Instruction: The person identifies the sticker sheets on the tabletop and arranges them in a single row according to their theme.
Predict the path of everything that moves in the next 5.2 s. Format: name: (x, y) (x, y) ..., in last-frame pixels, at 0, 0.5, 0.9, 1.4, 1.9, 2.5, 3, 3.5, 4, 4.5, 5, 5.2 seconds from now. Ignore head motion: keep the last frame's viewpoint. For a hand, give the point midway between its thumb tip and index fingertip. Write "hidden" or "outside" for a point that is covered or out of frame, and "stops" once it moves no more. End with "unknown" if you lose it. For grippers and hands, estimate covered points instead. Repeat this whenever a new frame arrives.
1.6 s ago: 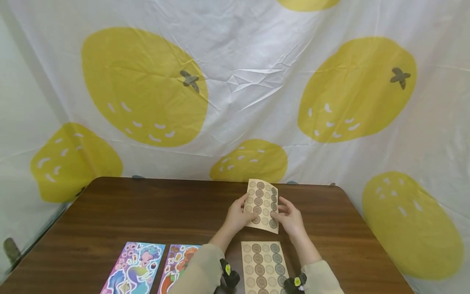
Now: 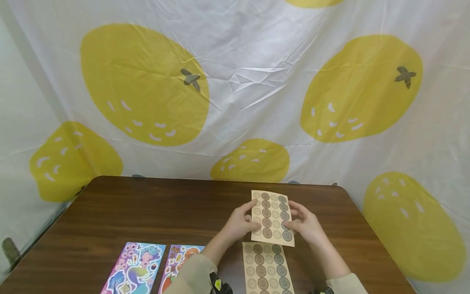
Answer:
tan sheet of round stickers: (271, 217) (275, 223) (281, 231) (290, 241) (298, 251) (307, 262) (311, 266) (312, 269) stops
left hand: (261, 209) (265, 215) (269, 221) (277, 229) (285, 238) (292, 246) (298, 251) (299, 254) (299, 258) stops
right hand: (286, 208) (288, 215) (293, 221) (301, 228) (308, 236) (316, 245) (320, 249) (321, 251) (320, 254) stops

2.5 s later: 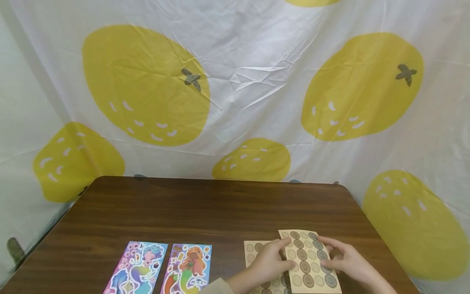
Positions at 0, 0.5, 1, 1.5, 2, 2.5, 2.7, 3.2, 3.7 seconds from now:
tan sheet of round stickers: (308, 261) (312, 265) stops
left hand: (293, 245) (299, 250) (301, 253) (301, 256) stops
right hand: (317, 244) (322, 247) (322, 250) (321, 252) stops

